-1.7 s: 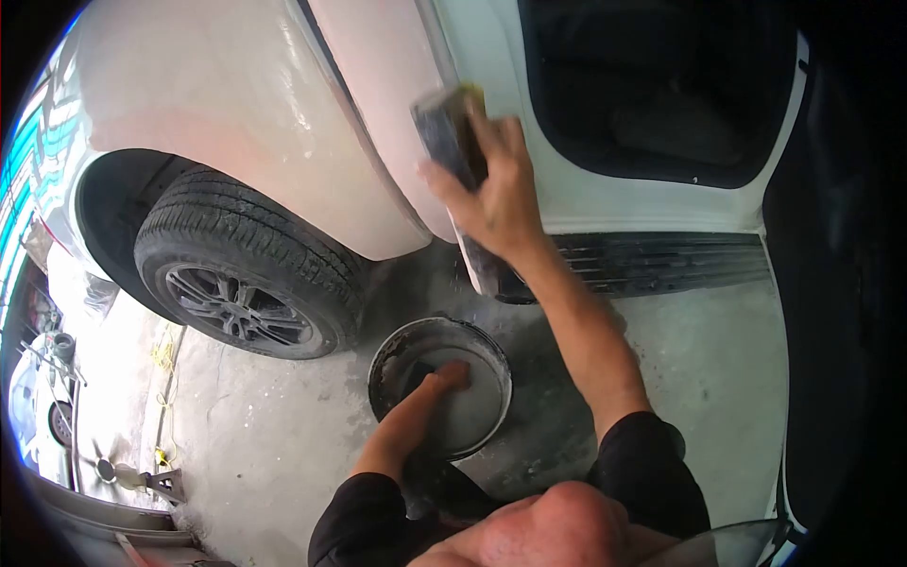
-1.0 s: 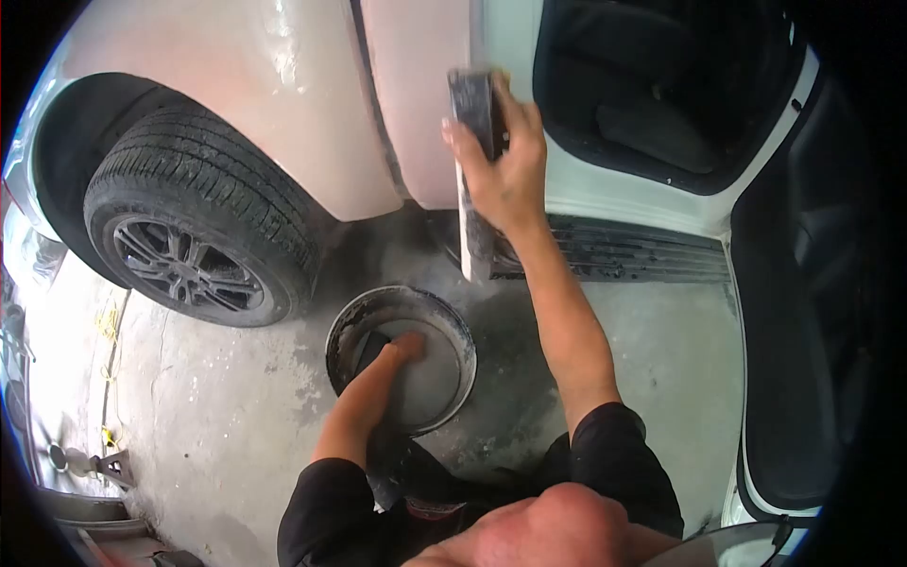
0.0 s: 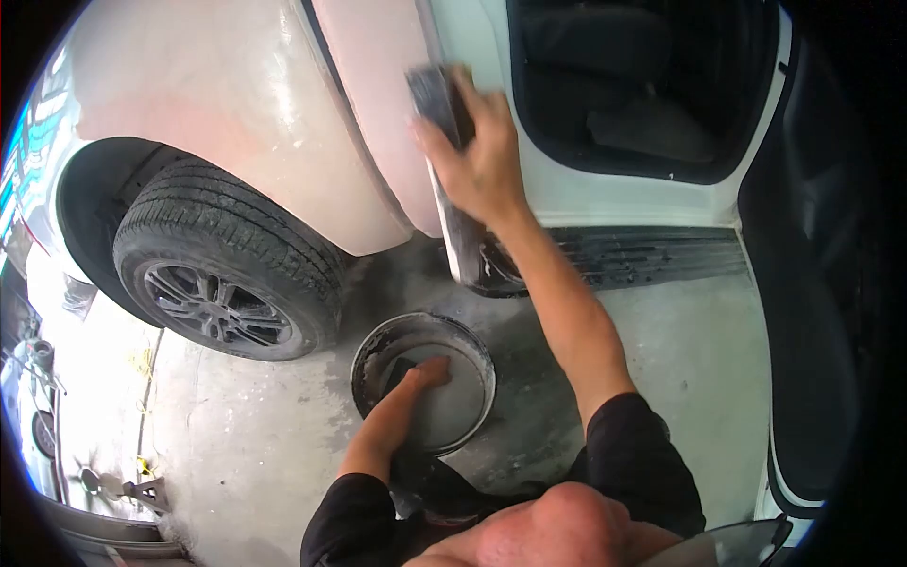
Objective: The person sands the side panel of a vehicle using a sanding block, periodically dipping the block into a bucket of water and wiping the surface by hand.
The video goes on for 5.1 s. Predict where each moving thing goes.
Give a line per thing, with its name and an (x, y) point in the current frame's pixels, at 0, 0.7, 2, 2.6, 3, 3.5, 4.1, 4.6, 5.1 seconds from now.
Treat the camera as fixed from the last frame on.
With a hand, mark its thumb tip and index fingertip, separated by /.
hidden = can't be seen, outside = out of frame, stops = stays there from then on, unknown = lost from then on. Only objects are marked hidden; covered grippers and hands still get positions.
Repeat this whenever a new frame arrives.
long sanding block: (451, 170) (446, 145) (461, 231) (441, 153) (435, 121) (447, 167) (437, 119) (461, 202) (454, 162)
left hand: (446, 378)/(445, 365) (447, 378)/(443, 364) (449, 377)/(446, 367) (448, 376)/(446, 365) (440, 385)/(438, 377) (437, 393)/(435, 391) (434, 390)/(434, 387) stops
right hand: (412, 139)/(462, 84) (406, 114)/(458, 60) (427, 206)/(467, 150) (398, 126)/(453, 73) (390, 93)/(444, 40) (405, 122)/(450, 66) (392, 81)/(430, 34) (425, 177)/(469, 116) (414, 134)/(461, 74)

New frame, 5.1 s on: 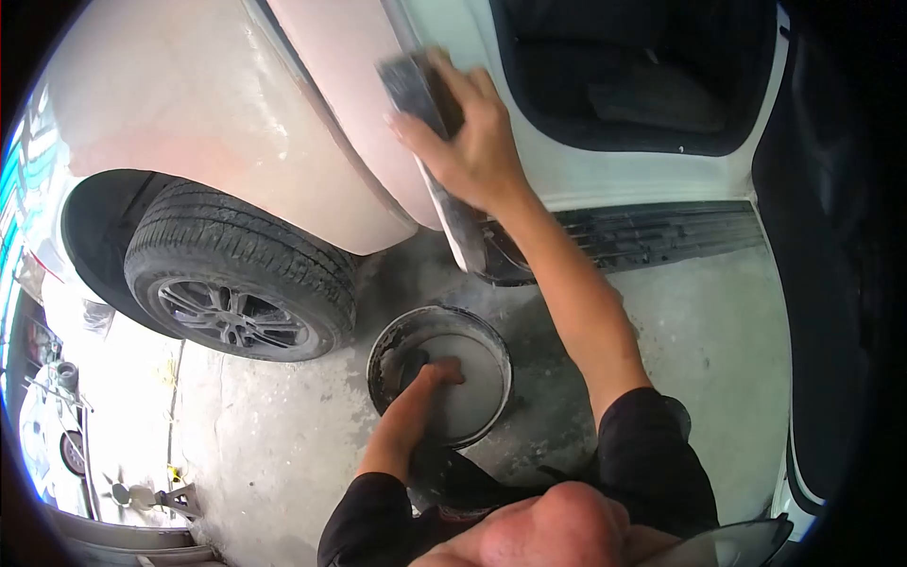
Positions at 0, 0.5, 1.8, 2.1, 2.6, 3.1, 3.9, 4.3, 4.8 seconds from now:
long sanding block: (439, 159) (441, 167) (471, 211) (459, 190) (458, 202) (413, 95) (542, 314) (532, 318) (526, 331)
small dark wet rag: hidden hidden hidden hidden hidden hidden (430, 369) (431, 305) (436, 136)
left hand: (459, 383)/(453, 374) (457, 382)/(453, 374) (453, 382)/(449, 375) (450, 388)/(447, 381) (454, 380)/(450, 375) (453, 380)/(450, 376) (443, 365)/(449, 357) (345, 9)/outside (423, 176)/(454, 144)
right hand: (392, 135)/(437, 64) (393, 135)/(432, 66) (437, 216)/(465, 139) (424, 194)/(459, 116) (410, 171)/(453, 93) (345, 43)/outside (526, 284)/(535, 251) (518, 286)/(521, 253) (510, 299)/(514, 264)

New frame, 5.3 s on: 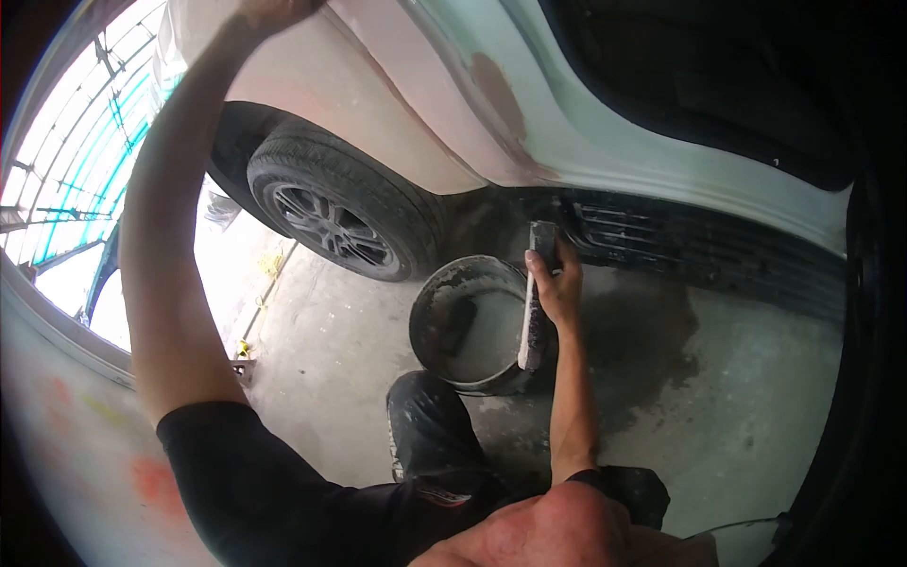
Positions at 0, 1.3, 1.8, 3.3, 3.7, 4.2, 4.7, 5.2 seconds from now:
long sanding block: (537, 293) (542, 298) (552, 308) (464, 136) (477, 157) (460, 136) (471, 151) (462, 144)
small dark wet rag: hidden outside (477, 158) hidden hidden hidden hidden hidden
left hand: outside (343, 12)/outside (463, 189)/(487, 154) (469, 262)/(456, 264) stops
right hand: (528, 255)/(547, 229) (534, 260)/(551, 234) (540, 269)/(554, 249) (440, 132)/(464, 77) (446, 150)/(481, 95) (431, 130)/(464, 73) (439, 137)/(472, 84) (438, 135)/(466, 76)

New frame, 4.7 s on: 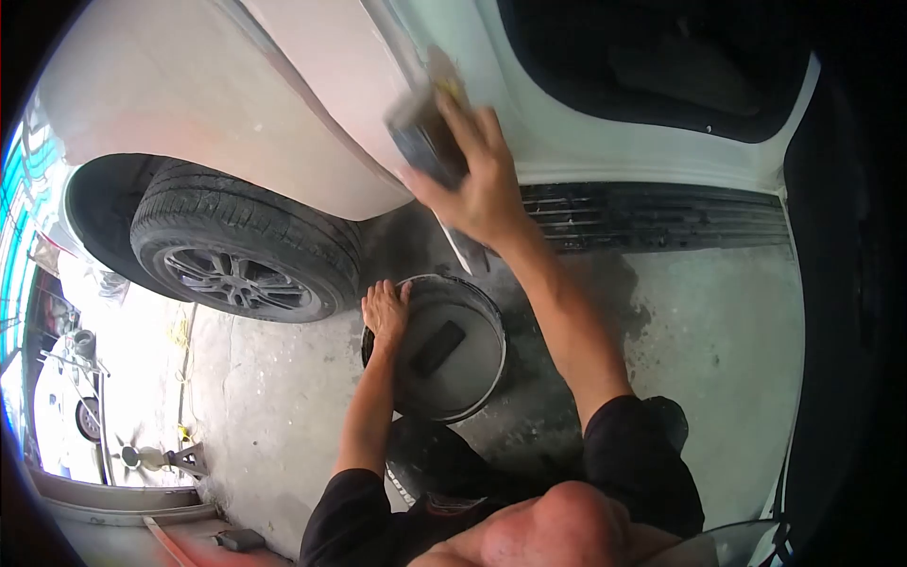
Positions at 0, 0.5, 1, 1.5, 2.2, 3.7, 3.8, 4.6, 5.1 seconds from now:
long sanding block: (446, 177) (434, 169) (427, 152) (446, 196) (445, 193) (415, 147) (369, 51) (385, 103) (444, 198)
right hand: (398, 163)/(438, 85) (396, 160)/(432, 75) (381, 142)/(425, 58) (399, 165)/(435, 86) (393, 174)/(435, 93) (352, 108)/(403, 19) (294, 28)/outside (324, 67)/outside (404, 176)/(442, 95)

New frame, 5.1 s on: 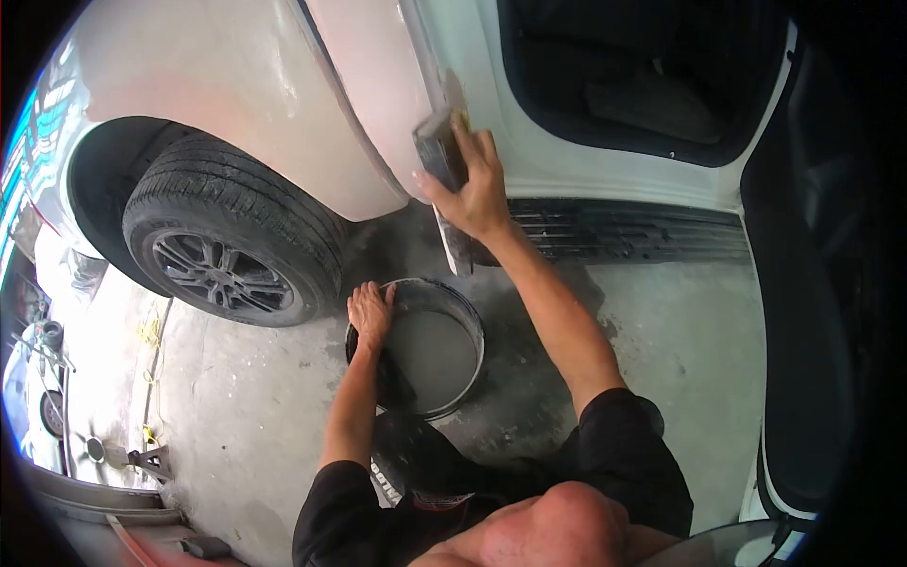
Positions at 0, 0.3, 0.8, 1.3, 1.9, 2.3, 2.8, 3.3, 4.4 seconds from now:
long sanding block: (449, 191) (445, 175) (428, 110) (392, 9) (499, 297) (511, 292) (517, 307) (509, 302) (518, 302)
small dark wet rag: hidden hidden hidden hidden hidden outside (448, 156) hidden outside
left hand: (392, 286)/(375, 291) (393, 286)/(376, 291) (395, 287)/(378, 285) (438, 350)/(430, 345) (420, 334)/(415, 333) (391, 3)/outside (434, 183)/(457, 165) outside outside
right hand: (418, 170)/(456, 108) (403, 148)/(449, 82) (385, 83)/(433, 22) outside (483, 266)/(503, 222) (499, 261)/(513, 226) (505, 276)/(515, 242) (499, 270)/(509, 238) (509, 270)/(518, 239)

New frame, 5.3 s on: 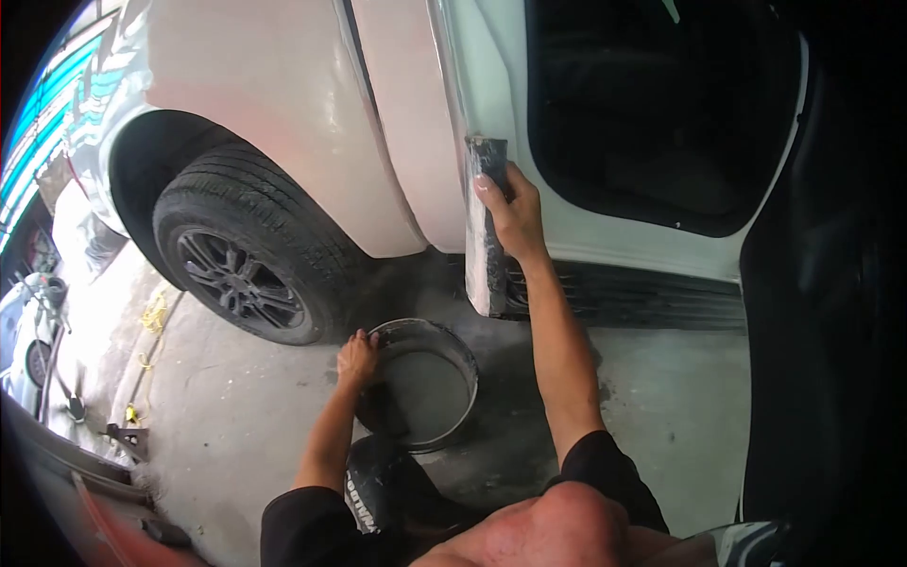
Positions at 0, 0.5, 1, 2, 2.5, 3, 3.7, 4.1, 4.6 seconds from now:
long sanding block: (488, 227) (473, 220) (453, 194) (427, 49) (440, 118) (449, 160) (429, 37) (437, 29) (483, 293)
left hand: (377, 335)/(364, 337) (373, 334)/(365, 341) (373, 334)/(365, 341) (376, 335)/(366, 340) (377, 336)/(366, 340) (385, 337)/(367, 338) (388, 338)/(367, 334) (387, 337)/(367, 334) (402, 354)/(394, 339)
right hand: (473, 185)/(476, 169) (449, 190)/(479, 149) (429, 144)/(448, 127) (380, 9)/outside (399, 65)/(448, 19) (411, 107)/(451, 63) outside outside (463, 261)/(491, 218)

